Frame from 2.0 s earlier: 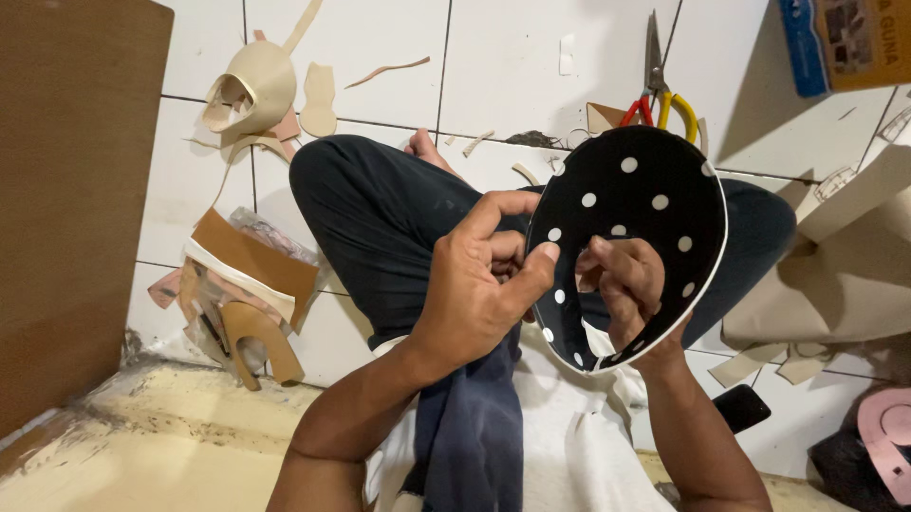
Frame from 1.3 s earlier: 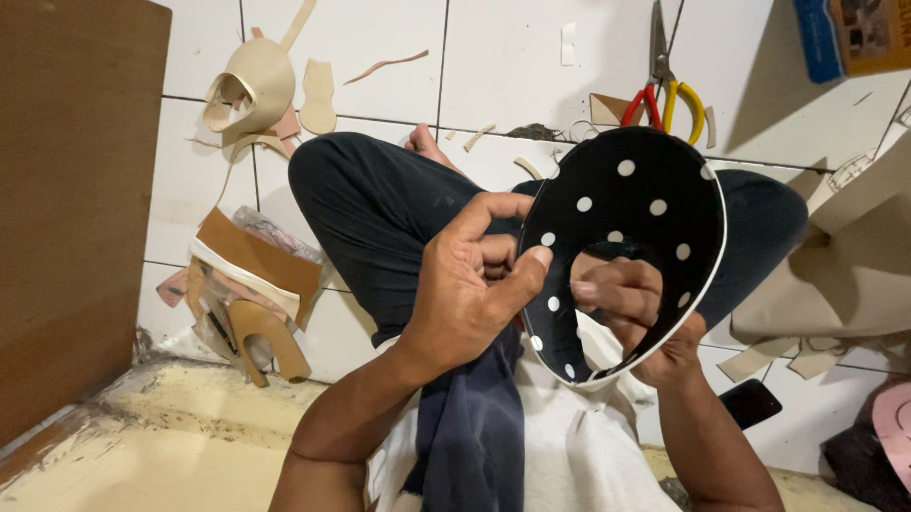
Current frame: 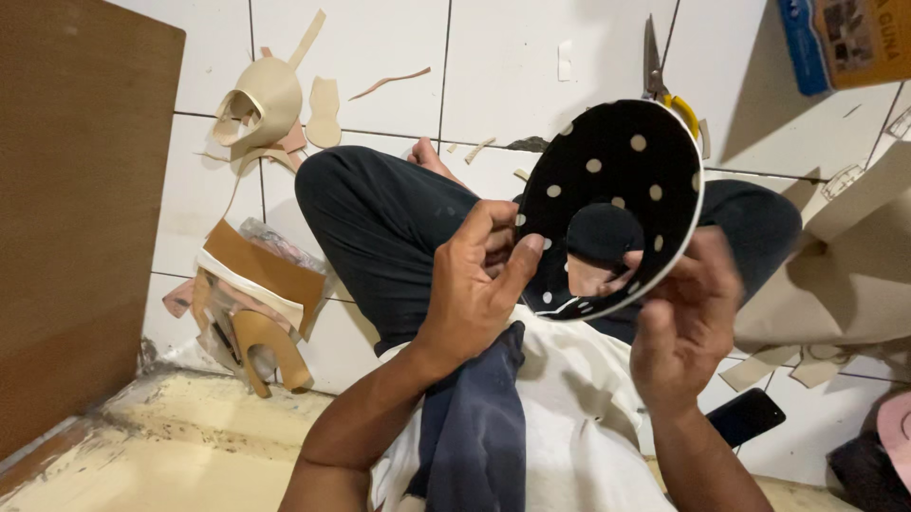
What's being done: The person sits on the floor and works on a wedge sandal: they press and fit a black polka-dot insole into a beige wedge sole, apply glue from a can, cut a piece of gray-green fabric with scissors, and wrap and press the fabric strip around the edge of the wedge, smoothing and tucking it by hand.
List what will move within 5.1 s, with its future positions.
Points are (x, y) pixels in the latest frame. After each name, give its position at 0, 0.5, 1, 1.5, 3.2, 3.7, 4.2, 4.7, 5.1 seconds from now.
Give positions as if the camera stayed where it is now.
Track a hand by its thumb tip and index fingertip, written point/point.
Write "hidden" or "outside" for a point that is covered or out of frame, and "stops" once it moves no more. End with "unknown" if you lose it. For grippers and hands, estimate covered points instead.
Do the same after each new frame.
beige shoe upper with black polka-dot lining: (615, 185) (653, 222) (647, 233) (669, 156) (500, 169) (630, 157) (671, 183) (650, 194) (635, 202)
left hand: (540, 240)/(529, 216) (551, 272)/(551, 239) (534, 242)/(530, 203) (585, 288)/(551, 210) (481, 218)/(498, 203) (511, 216)/(521, 172) (559, 247)/(572, 201) (537, 239)/(552, 193) (540, 258)/(552, 218)
right hand: (654, 305)/(701, 239) (611, 285)/(593, 267) (639, 359)/(683, 253) (610, 264)/(756, 197) unknown

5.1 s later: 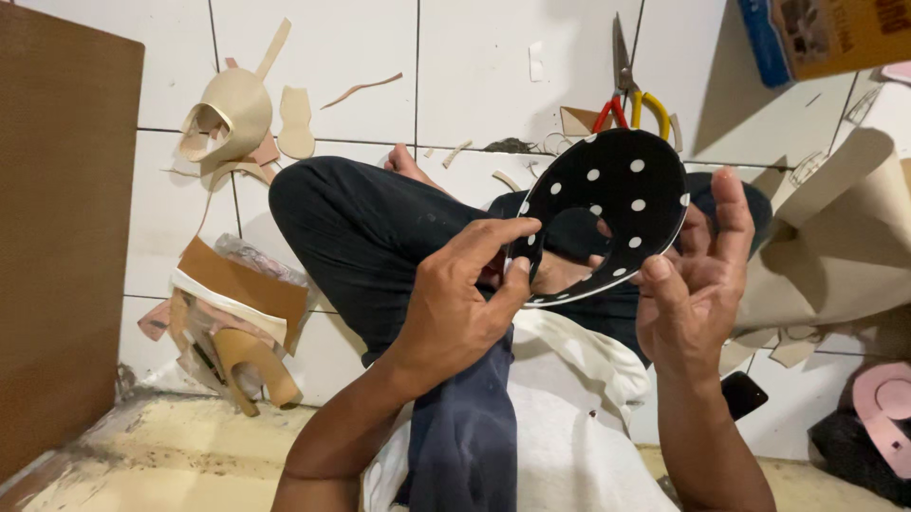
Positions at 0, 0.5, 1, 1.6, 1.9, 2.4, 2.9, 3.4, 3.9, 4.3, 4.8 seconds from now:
beige shoe upper with black polka-dot lining: (612, 202) (593, 218) (543, 237) (558, 206) (546, 202) (547, 207) (545, 210) (543, 207) (540, 207) (539, 202) (570, 182)
left hand: (522, 263)/(532, 222) (526, 281)/(538, 232) (513, 273)/(520, 241) (557, 276)/(553, 240) (552, 262)/(534, 237) (525, 249)/(523, 237) (524, 248)/(522, 239) (522, 250)/(525, 240) (517, 247)/(523, 243) (514, 244)/(518, 241) (480, 258)/(518, 243)
right hand: (649, 255)/(722, 176) (659, 261)/(663, 224) (599, 310)/(609, 265) (558, 316)/(633, 231) (596, 296)/(590, 273) (589, 277)/(576, 256) (578, 276)/(559, 253) (576, 277)/(556, 253) (558, 301)/(541, 280) (566, 304)/(549, 282) (556, 320)/(623, 246)

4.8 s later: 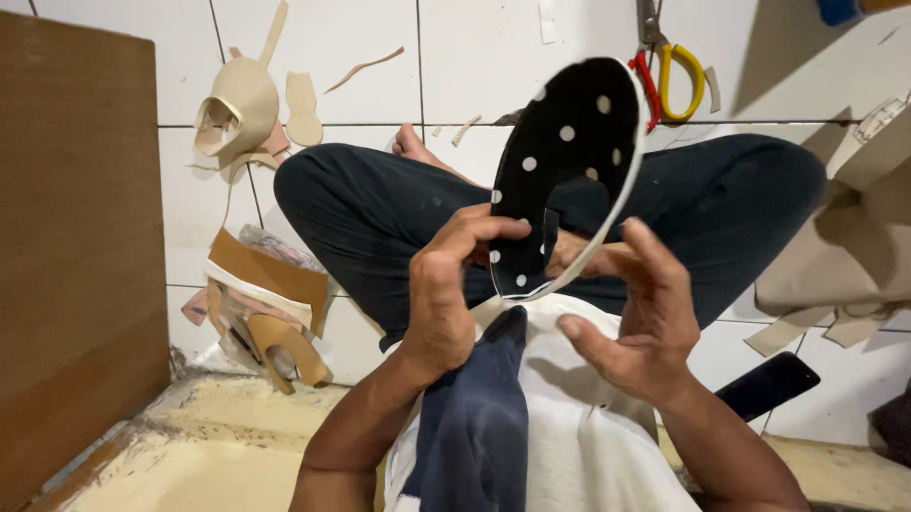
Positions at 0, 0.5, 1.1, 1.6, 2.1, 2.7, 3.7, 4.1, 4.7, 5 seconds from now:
beige shoe upper with black polka-dot lining: (567, 164) (495, 243) (500, 202) (409, 295) (376, 259) (479, 182) (513, 225) (519, 235) (521, 252) (534, 268)
left hand: (466, 253)/(516, 230) (549, 279)/(539, 229) (525, 267)/(525, 258) (498, 266)/(510, 248) (506, 224)/(508, 221) (527, 230)/(527, 244) (523, 293)/(525, 311) (527, 300)/(531, 309) (531, 315)/(544, 299) (533, 298)/(510, 311)
right hand: (565, 308)/(634, 229) (575, 291)/(607, 267) (608, 267)/(583, 247) outside outside (779, 173)/(759, 154) (610, 303)/(572, 279) (599, 297)/(568, 270) (595, 307)/(568, 292) (622, 319)/(588, 298)

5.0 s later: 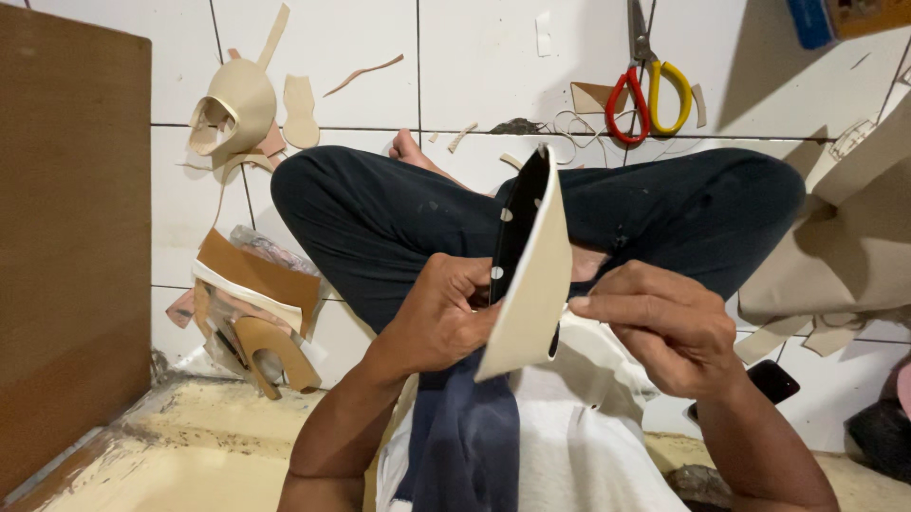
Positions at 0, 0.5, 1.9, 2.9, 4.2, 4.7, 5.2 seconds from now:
beige shoe upper with black polka-dot lining: (530, 270) (522, 247) (507, 338) (401, 286) (523, 300) (529, 335) (526, 353)
left hand: (528, 300)/(506, 313) (526, 315)/(536, 309) (524, 317)/(534, 296) (516, 255)/(523, 233) (536, 263)/(546, 254) (539, 282)/(541, 276) (540, 289)/(539, 283)
right hand: (615, 322)/(583, 300) (594, 308)/(562, 287) (594, 320)/(567, 299) outside (616, 290)/(582, 261) (604, 302)/(574, 284) (615, 326)/(582, 312)

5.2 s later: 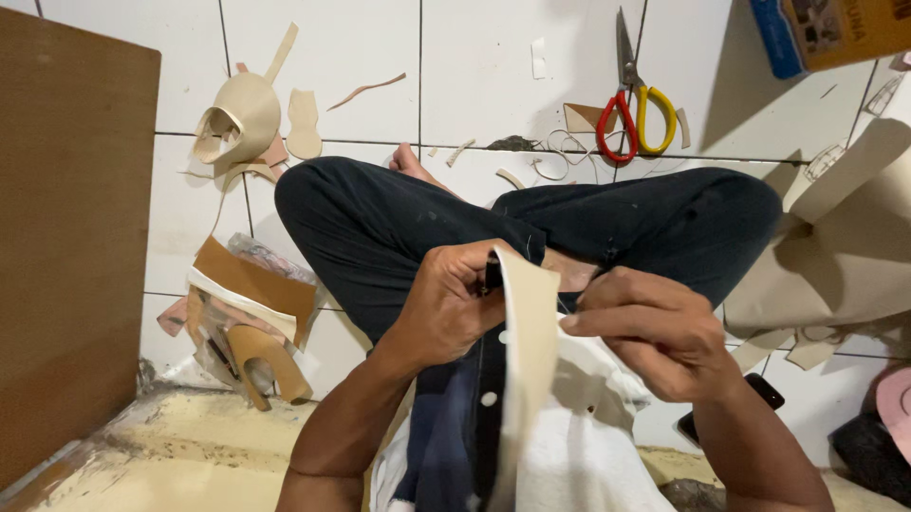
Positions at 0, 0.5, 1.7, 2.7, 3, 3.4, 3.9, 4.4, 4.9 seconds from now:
beige shoe upper with black polka-dot lining: (522, 356) (532, 358) (593, 343) (611, 352) (607, 353) (601, 351) (569, 322) (562, 300) (590, 332)
left hand: (535, 294)/(535, 288) (538, 294)/(537, 288) (517, 226)/(528, 217) (526, 238)/(536, 228) (524, 235)/(535, 224) (523, 240)/(530, 220) (516, 231)/(528, 200) (515, 211)/(519, 170) (524, 216)/(526, 189)
right hand: (607, 331)/(576, 315) (596, 330)/(573, 317) (572, 265)/(555, 255) (576, 268)/(560, 254) (582, 274)/(556, 258) (591, 291)/(567, 270) (592, 298)/(570, 284) (591, 272)/(567, 253) (579, 266)/(562, 231)

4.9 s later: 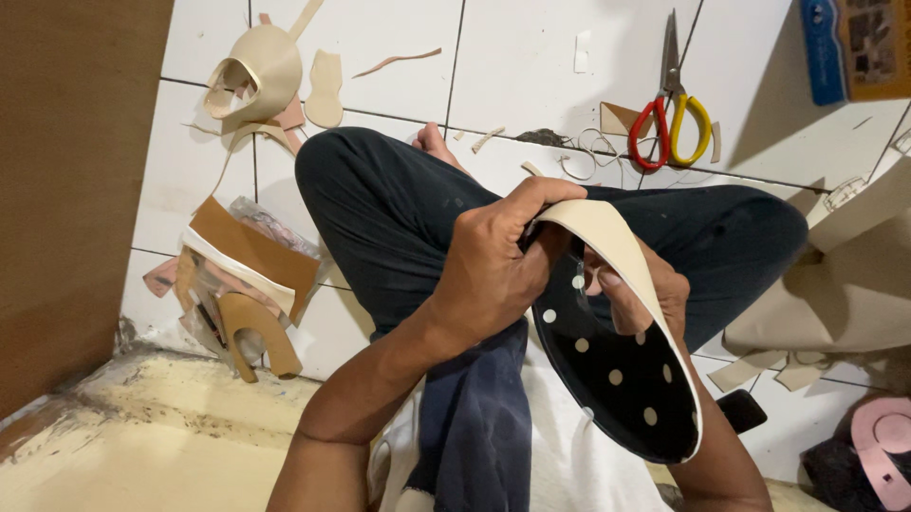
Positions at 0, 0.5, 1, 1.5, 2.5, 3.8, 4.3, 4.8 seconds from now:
beige shoe upper with black polka-dot lining: (619, 341) (616, 340) (613, 343) (632, 347) (651, 353) (557, 243) (545, 214) (535, 204)
left hand: (572, 216)/(580, 189) (566, 215)/(570, 188) (565, 213)/(560, 192) (570, 219)/(570, 207) (567, 239)/(558, 235) (494, 187)/(477, 153) (488, 186)/(466, 151) (480, 190)/(457, 145)
right hand: (608, 272)/(593, 235) (602, 300)/(584, 277) (599, 300)/(583, 283) (617, 293)/(595, 280) (625, 270)/(599, 250) (646, 345)/(672, 235) (624, 273)/(653, 208) (605, 254)/(641, 193)

